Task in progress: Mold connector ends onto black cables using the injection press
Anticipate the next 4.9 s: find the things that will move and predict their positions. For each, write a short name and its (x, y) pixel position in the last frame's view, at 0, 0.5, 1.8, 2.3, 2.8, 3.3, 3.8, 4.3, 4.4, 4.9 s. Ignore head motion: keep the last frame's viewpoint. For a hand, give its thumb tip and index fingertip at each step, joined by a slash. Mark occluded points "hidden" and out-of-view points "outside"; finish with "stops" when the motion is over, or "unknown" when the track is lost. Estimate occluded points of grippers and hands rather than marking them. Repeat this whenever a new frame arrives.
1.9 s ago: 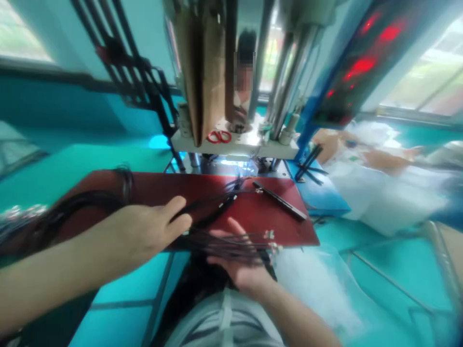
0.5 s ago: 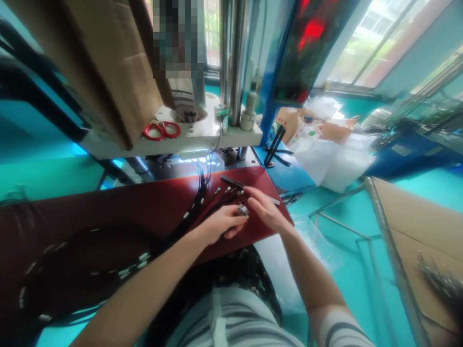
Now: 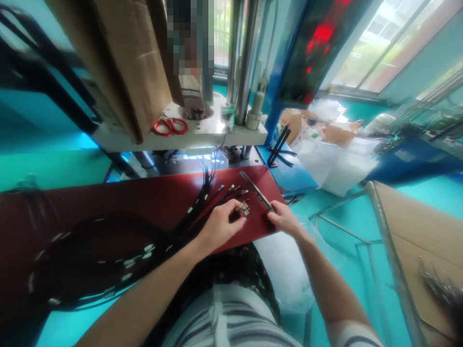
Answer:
black cable bundle with metal connectors: (199, 227) (206, 221) (204, 214) (203, 213) (209, 214) (215, 224) (220, 221) stops
black metal jig bar: (258, 193) (250, 195) (248, 194) (246, 192) (247, 194) (243, 192) (247, 194) (245, 196) stops
left hand: (244, 217)/(244, 213) (249, 216)/(245, 221) (250, 214)/(244, 215) (247, 208)/(243, 206) (247, 206)/(245, 207) (244, 204)/(243, 206) (245, 200)/(242, 204) (242, 202)/(238, 203) stops
right hand: (270, 214)/(268, 214) (259, 204)/(247, 210) (257, 207)/(246, 209) (254, 204)/(243, 205) (255, 206)/(248, 196) (250, 206)/(244, 195) (255, 206)/(248, 196) (254, 207)/(246, 197) (255, 206)/(247, 197) (251, 207)/(245, 196)

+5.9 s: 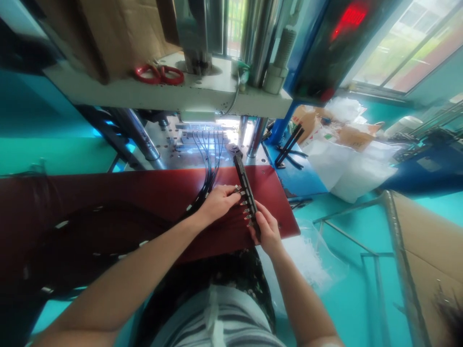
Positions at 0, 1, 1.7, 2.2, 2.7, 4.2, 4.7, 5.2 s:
black cable bundle with metal connectors: (220, 222) (216, 219) (213, 216) (213, 216) (210, 217) (201, 210) stops
black metal jig bar: (247, 197) (244, 198) (243, 197) (243, 197) (234, 198) (228, 201) stops
black cable bundle with molded ends: (209, 181) (209, 181) (209, 181) (209, 181) (209, 181) (195, 153) (177, 144) (213, 163)
left hand: (242, 194)/(237, 204) (237, 190)/(230, 194) (225, 177)/(222, 177) (231, 182)/(228, 192) (225, 185)/(221, 194) (219, 155)/(218, 154) (211, 143)/(213, 141) (226, 139)/(235, 144)
right hand: (257, 211)/(249, 200) (254, 212)/(247, 202) (253, 211)/(247, 200) (253, 212)/(246, 202) (244, 213)/(238, 205) unknown

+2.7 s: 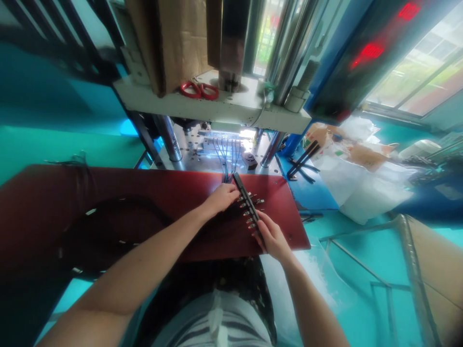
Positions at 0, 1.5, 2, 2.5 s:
black cable bundle with metal connectors: (226, 221) (217, 212) stops
black cable bundle with molded ends: (226, 177) (224, 165) (217, 158) (243, 175)
left hand: (242, 192)/(237, 199) (236, 162)/(235, 162) (232, 151)/(233, 149) (247, 150)/(256, 155)

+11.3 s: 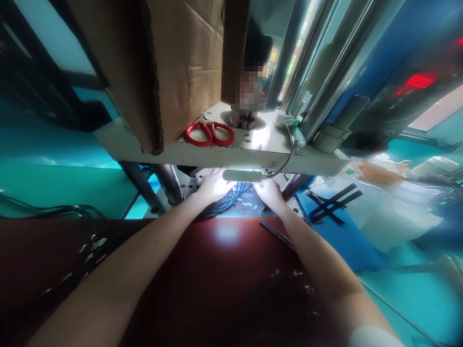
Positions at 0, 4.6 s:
left hand: (237, 182)/(234, 174) (243, 189)/(245, 175)
right hand: (256, 181)/(257, 189) (260, 182)/(251, 176)

